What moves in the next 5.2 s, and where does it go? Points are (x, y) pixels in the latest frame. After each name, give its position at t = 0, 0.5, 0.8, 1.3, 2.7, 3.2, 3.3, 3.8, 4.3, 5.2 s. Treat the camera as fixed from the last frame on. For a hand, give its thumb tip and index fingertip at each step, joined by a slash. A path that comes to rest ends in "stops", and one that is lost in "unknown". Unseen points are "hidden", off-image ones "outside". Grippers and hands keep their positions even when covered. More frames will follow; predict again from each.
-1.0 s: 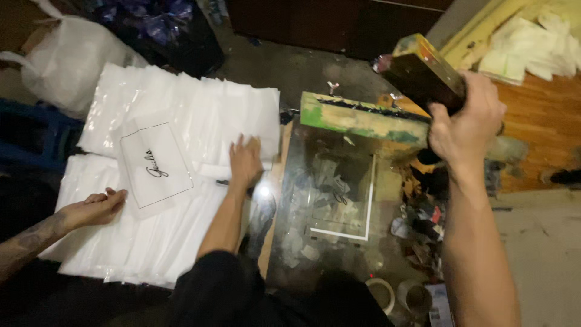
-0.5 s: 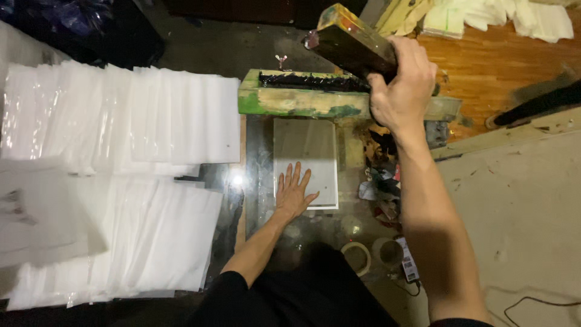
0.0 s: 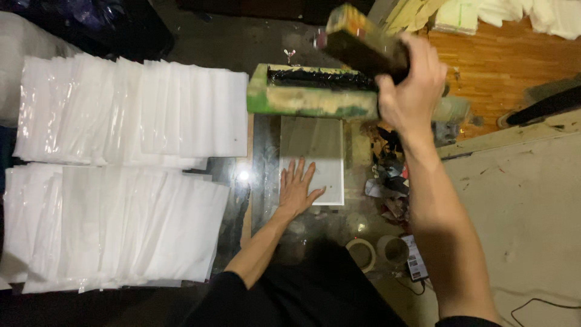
wooden squeegee: (368, 49) (314, 114) (312, 123) (318, 181) (374, 52) (385, 17) (380, 20) (376, 26) (369, 33) (315, 137)
wooden screen printing frame: (345, 94) (310, 153) (309, 149) (308, 156) (345, 97) (355, 75) (353, 75) (351, 81) (348, 86) (308, 152)
translucent plastic bag: (311, 161) hidden hidden hidden (313, 164) (149, 181) (147, 180) (147, 180) (147, 180) hidden
translucent plastic bag: hidden hidden hidden hidden hidden hidden hidden (227, 114) (312, 158) hidden
left hand: (323, 189)/(313, 164) (279, 226)/(267, 220) (277, 221)/(263, 211) (272, 225)/(258, 227) (282, 177)/(276, 179) (123, 212)/(99, 212) (131, 188)/(103, 194) (241, 134)/(240, 125) (329, 186)/(324, 165) (280, 224)/(265, 219)
right hand: (383, 79)/(396, 40) (325, 120)/(317, 111) (321, 130)/(318, 126) (318, 193)/(317, 173) (392, 86)/(399, 41) (395, 46)/(414, 8) (395, 51)/(415, 10) (391, 56)/(409, 19) (383, 64)/(398, 26) (320, 147)/(318, 133)

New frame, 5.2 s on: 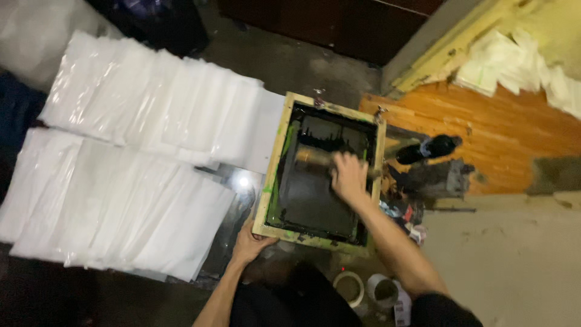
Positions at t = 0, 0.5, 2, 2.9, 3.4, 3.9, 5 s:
wooden squeegee: (331, 162) (320, 216) (405, 96) (418, 75) (410, 69) (414, 66) (395, 110)
wooden screen printing frame: (321, 174) (322, 174) (367, 128) (386, 123) (375, 110) (370, 112) (354, 131)
translucent plastic bag: hidden hidden (319, 186) (107, 177) stops
translucent plastic bag: hidden hidden hidden (265, 131) (258, 125) (316, 178) (317, 188)
left hand: (280, 238)/(266, 230) (279, 241)/(268, 232) (288, 191)/(280, 193) (198, 173)/(180, 154) (256, 141)/(257, 132) (326, 209)/(316, 184) (316, 205)/(304, 187)
right hand: (333, 172)/(335, 159) (325, 227)/(323, 209) (415, 129)/(430, 95) (424, 103)/(444, 75) (416, 100)/(440, 67) (416, 97)/(439, 67) (401, 140)/(419, 110)

